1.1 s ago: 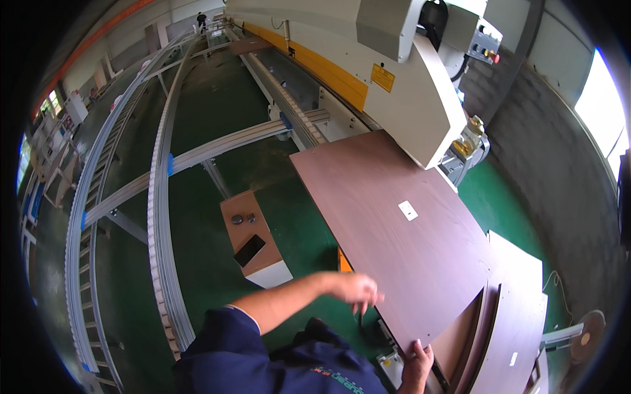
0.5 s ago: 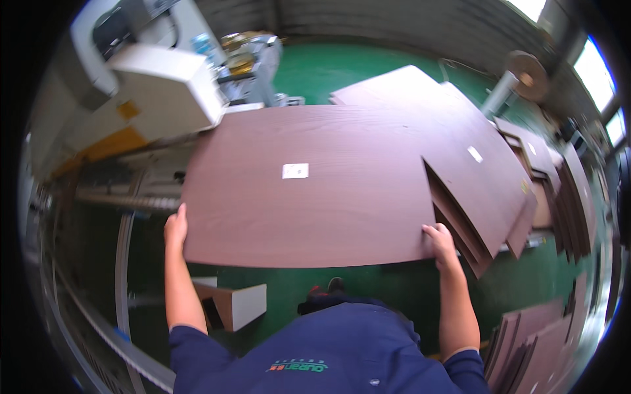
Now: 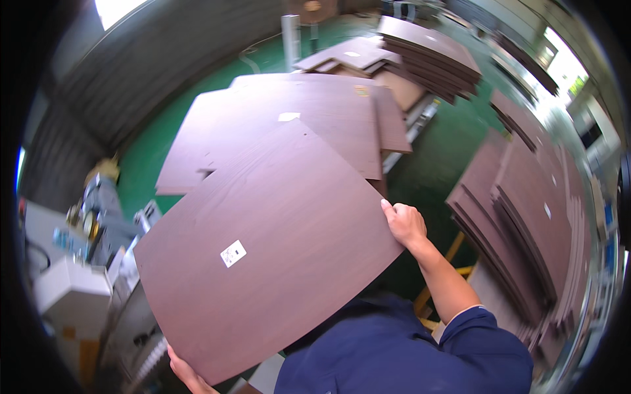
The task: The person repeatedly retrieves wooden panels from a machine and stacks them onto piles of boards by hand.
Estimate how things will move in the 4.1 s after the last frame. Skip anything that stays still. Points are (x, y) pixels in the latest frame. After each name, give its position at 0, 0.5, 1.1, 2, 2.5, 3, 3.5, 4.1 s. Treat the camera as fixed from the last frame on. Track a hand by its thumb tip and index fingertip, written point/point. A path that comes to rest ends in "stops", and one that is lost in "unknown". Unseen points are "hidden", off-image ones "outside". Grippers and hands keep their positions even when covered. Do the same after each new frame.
large brown wooden panel with white label: (261, 246) (497, 196) (562, 217) (554, 207) (546, 200) hidden hidden hidden
smaller brown wooden panel with white label: outside outside outside outside outside outside outside (128, 392)
left hand: (166, 345)/(178, 339) (278, 182)/(286, 187) (474, 152)/(457, 155) (492, 177)/(481, 172) (349, 305)/(339, 305) (313, 330)/(312, 332) (209, 391)/(215, 381) (186, 367)/(188, 357)
right hand: (387, 202)/(395, 217) (531, 254)/(521, 270) (557, 290)/(552, 303) (554, 287)/(558, 288) (451, 250)/(455, 234) (368, 260)/(360, 249) (330, 267)/(321, 261) (326, 276)/(320, 271)

